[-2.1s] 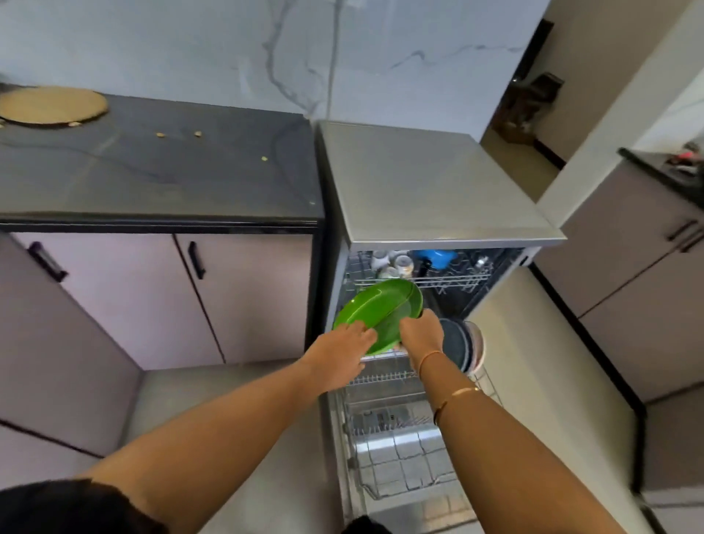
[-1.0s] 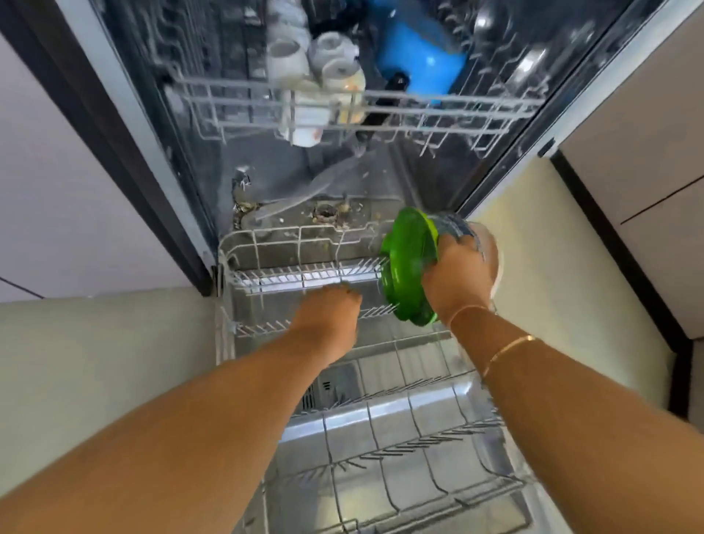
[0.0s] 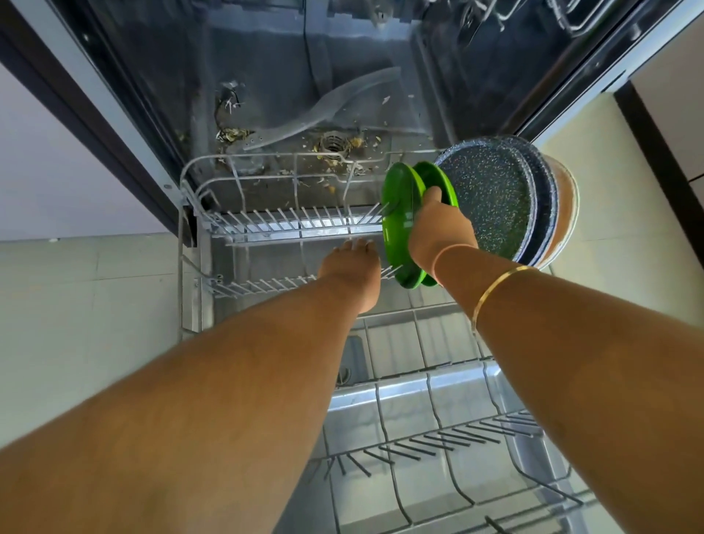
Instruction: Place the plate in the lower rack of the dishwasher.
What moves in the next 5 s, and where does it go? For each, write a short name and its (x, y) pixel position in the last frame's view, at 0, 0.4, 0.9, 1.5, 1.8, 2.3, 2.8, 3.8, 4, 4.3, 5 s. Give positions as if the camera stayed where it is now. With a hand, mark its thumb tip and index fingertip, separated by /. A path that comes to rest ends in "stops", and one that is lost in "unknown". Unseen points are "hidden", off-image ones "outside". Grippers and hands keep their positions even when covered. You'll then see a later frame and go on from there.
left hand: (357, 275)/(368, 227) (350, 205)/(362, 140) unknown
right hand: (434, 226)/(441, 186) (421, 157)/(414, 101) unknown

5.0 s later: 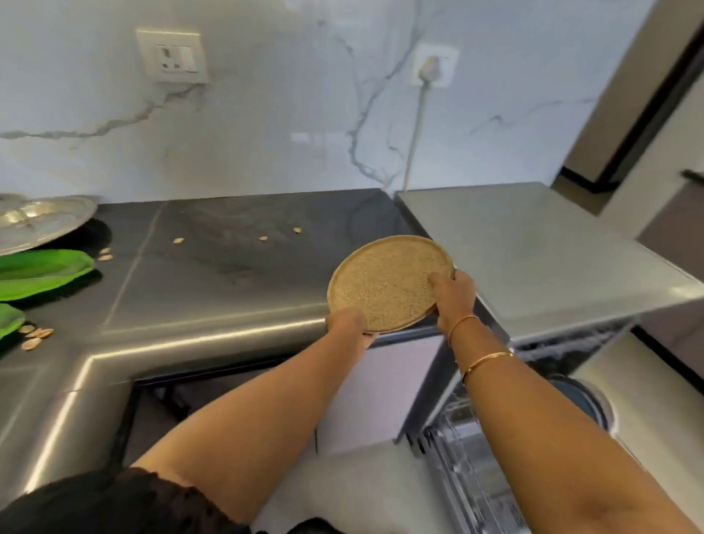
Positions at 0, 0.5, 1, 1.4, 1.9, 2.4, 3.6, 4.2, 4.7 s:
round tan speckled plate: (389, 283) (595, 383) (611, 413) (567, 405) (547, 415) stops
left hand: (356, 316)/(353, 309) (606, 458)/(592, 441) (606, 464)/(600, 459) (581, 443)/(591, 446) (544, 455)/(532, 442) (543, 452)/(532, 438) (552, 436)/(538, 421) (572, 432)/(542, 405) (349, 431)/(318, 391)
right hand: (429, 273)/(431, 274) (655, 362)/(658, 378) (654, 397)/(659, 401) (589, 417)/(586, 399) (564, 422)/(559, 410) (564, 423)/(561, 409) (569, 422)/(562, 393) (597, 425)/(571, 389) (384, 412)/(354, 365)

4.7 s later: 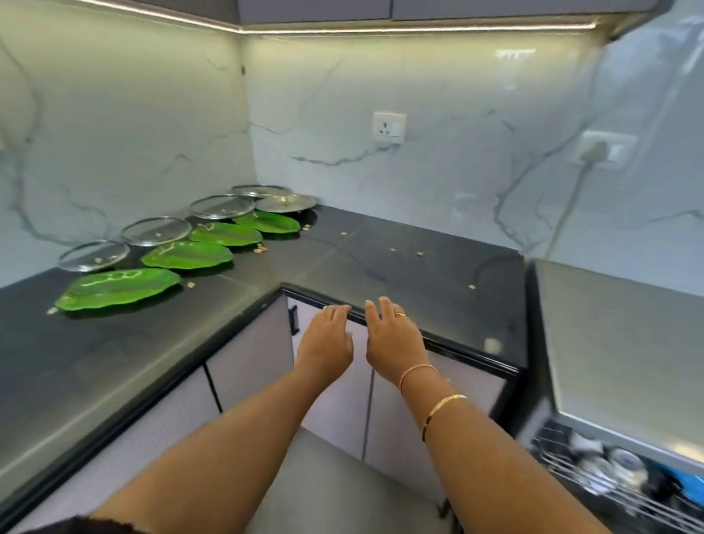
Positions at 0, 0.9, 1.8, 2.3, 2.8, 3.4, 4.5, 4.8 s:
green leaf-shaped plate: (187, 255) (187, 255) (217, 255) (304, 301) (471, 447) outside outside outside
left hand: (346, 327)/(345, 301) (197, 260)/(194, 247) (215, 266)/(213, 254) (278, 330)/(287, 308) (418, 456)/(439, 426) outside outside outside
right hand: (370, 329)/(367, 294) (229, 253)/(233, 250) (249, 253)/(247, 250) (346, 308)/(352, 299) (520, 469)/(544, 461) outside outside outside

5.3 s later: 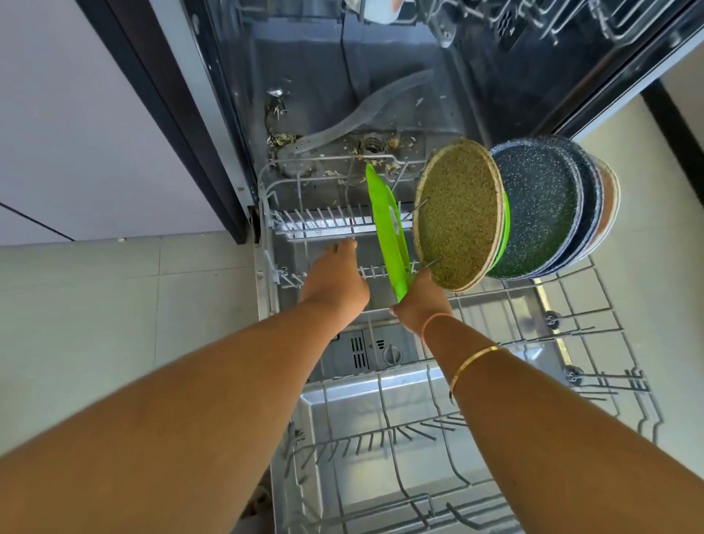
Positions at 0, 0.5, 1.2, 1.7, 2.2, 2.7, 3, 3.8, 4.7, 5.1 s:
green leaf-shaped plate: (388, 233) (364, 189) stops
green leaf-shaped plate: hidden hidden hidden hidden hidden hidden hidden hidden (334, 208) (328, 189)
left hand: (352, 273)/(352, 234) (297, 213)/(307, 125) unknown
right hand: (403, 303)/(421, 278) (386, 203)/(379, 139) unknown

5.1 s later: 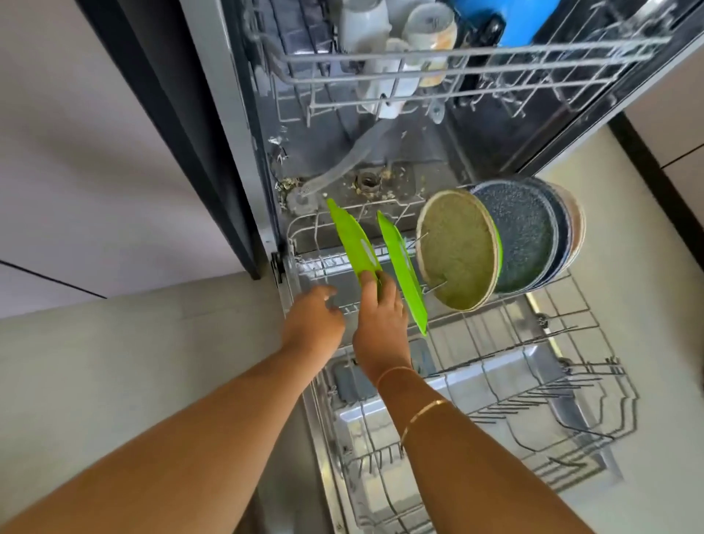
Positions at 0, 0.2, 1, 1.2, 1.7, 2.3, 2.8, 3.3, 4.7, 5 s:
green leaf-shaped plate: (356, 247) (358, 247) (364, 268) (363, 267) (364, 289) stops
left hand: (329, 306)/(332, 288) (324, 311)/(331, 294) (325, 316)/(331, 296) (325, 309)/(331, 287) (20, 186)/(49, 94) unknown
right hand: (372, 326)/(364, 273) (373, 314)/(366, 266) (381, 330)/(398, 286) (374, 335)/(400, 289) (239, 306)/(207, 232) unknown

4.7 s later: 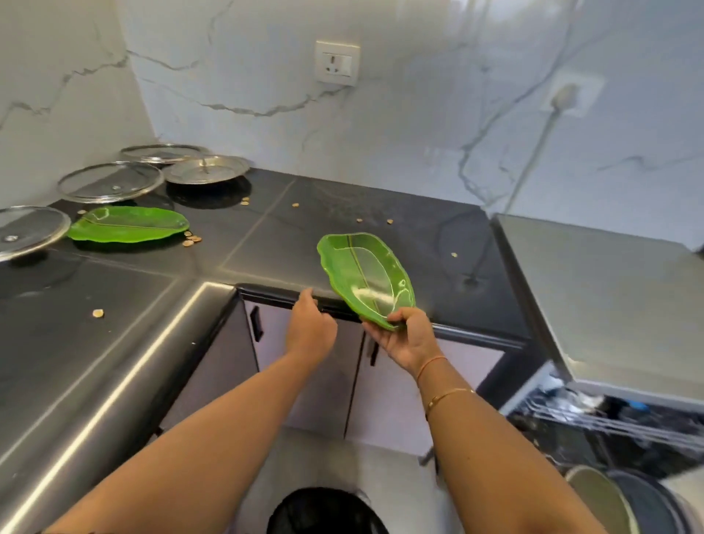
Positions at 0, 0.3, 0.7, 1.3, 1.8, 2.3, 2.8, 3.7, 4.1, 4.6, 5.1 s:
green leaf-shaped plate: (365, 279) (485, 330) (672, 513) outside (520, 488) (504, 487) (504, 490) (603, 530) hidden hidden hidden
left hand: (320, 313)/(311, 289) (422, 378)/(414, 348) (603, 530)/(591, 511) outside/(527, 521) (489, 531)/(485, 506) (484, 519)/(483, 496) (488, 523)/(486, 500) (480, 493)/(467, 451) (366, 434)/(348, 387) (146, 330)/(134, 292) (118, 250)/(104, 230)
right hand: (386, 320)/(376, 300) (528, 352)/(507, 351) outside/(685, 526) outside outside/(530, 499) (502, 530)/(512, 493) outside/(519, 506) (525, 481)/(502, 451) (393, 416)/(373, 383) (214, 316)/(200, 302) (176, 231)/(169, 226)

